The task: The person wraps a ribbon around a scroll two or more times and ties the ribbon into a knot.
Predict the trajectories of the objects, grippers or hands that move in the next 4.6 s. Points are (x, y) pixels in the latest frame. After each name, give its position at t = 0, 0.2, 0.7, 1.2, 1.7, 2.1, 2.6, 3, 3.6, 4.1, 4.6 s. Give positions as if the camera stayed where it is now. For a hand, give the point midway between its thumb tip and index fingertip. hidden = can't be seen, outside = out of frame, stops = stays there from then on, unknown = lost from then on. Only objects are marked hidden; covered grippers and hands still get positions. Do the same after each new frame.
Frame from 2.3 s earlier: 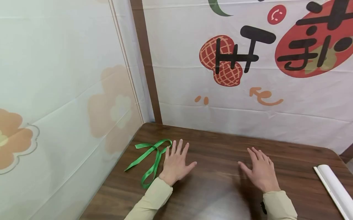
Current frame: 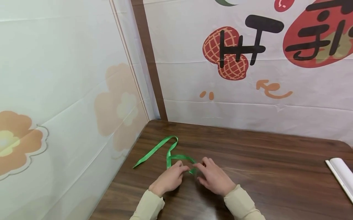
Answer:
green satin ribbon: (169, 160) (170, 162) (173, 164) (190, 175) (189, 173) (195, 174) (202, 176) (207, 175) (211, 174) (219, 175) (220, 176)
left hand: (180, 171) (185, 175) (188, 177) (180, 174) (169, 172) (166, 168) (166, 171) (163, 170) (157, 166) (147, 161) (141, 164)
right hand: (188, 172) (190, 177) (200, 182) (217, 179) (232, 183) (241, 185) (258, 186) (267, 187) (279, 189) (287, 189) (290, 190)

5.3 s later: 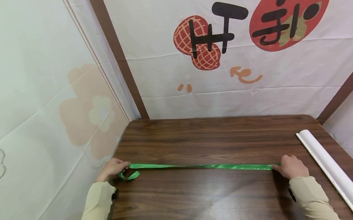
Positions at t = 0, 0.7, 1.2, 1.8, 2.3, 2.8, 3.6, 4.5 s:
green satin ribbon: (202, 166) (204, 166) (206, 167) (206, 165) (208, 165) (211, 165) (212, 164) (214, 165)
white rolled scroll: (325, 160) (325, 160) (325, 160) (325, 160) (325, 160) (325, 160) (325, 160) (342, 169)
left hand: (121, 167) (147, 165) (143, 163) (132, 160) (127, 159) (144, 162) (151, 167) (154, 167)
right hand: (270, 166) (270, 167) (270, 165) (277, 164) (284, 163) (284, 163) (285, 161) (326, 169)

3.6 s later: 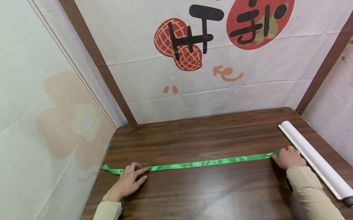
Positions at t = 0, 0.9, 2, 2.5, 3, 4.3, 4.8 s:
green satin ribbon: (201, 163) (194, 165) stops
white rolled scroll: (312, 156) (312, 155) (312, 155) (306, 149) (300, 144) (222, 157) (210, 166)
right hand: (270, 154) (306, 157) (309, 160) unknown

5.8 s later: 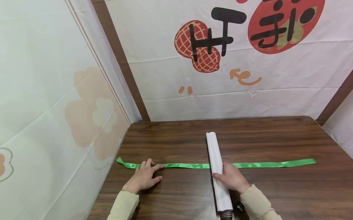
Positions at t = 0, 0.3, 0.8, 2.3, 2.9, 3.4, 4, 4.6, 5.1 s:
left hand: (156, 171) (156, 171) (157, 171) (156, 171) (156, 171) (153, 168) (147, 168) (144, 169) (143, 170)
right hand: (209, 172) (208, 173) (206, 173) (204, 167) (222, 162) (265, 161) (276, 163) (275, 165) (272, 166)

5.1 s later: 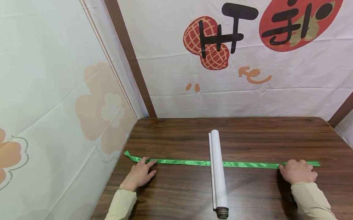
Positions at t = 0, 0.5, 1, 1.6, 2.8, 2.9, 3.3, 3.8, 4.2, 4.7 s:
green satin ribbon: (224, 164) (224, 165) (222, 165) (225, 164) (208, 163) (208, 164) (216, 152) (217, 159) (216, 159) (214, 158)
right hand: (279, 166) (276, 166) (266, 154) (231, 139) (203, 147) (203, 148) (209, 153) (212, 155) (212, 160) (209, 163)

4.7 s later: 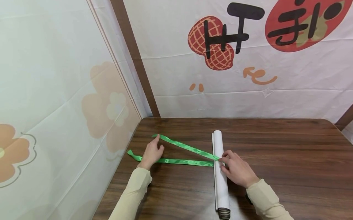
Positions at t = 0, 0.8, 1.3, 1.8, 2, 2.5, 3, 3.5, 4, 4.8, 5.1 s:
left hand: (154, 139) (158, 149) (154, 154) (156, 161) (157, 161) (159, 165) (166, 173) (181, 175) (192, 168) (196, 165) (189, 158)
right hand: (212, 163) (212, 162) (213, 162) (213, 162) (213, 162) (213, 162) (213, 162) (212, 162) (199, 166) (210, 157) (223, 147)

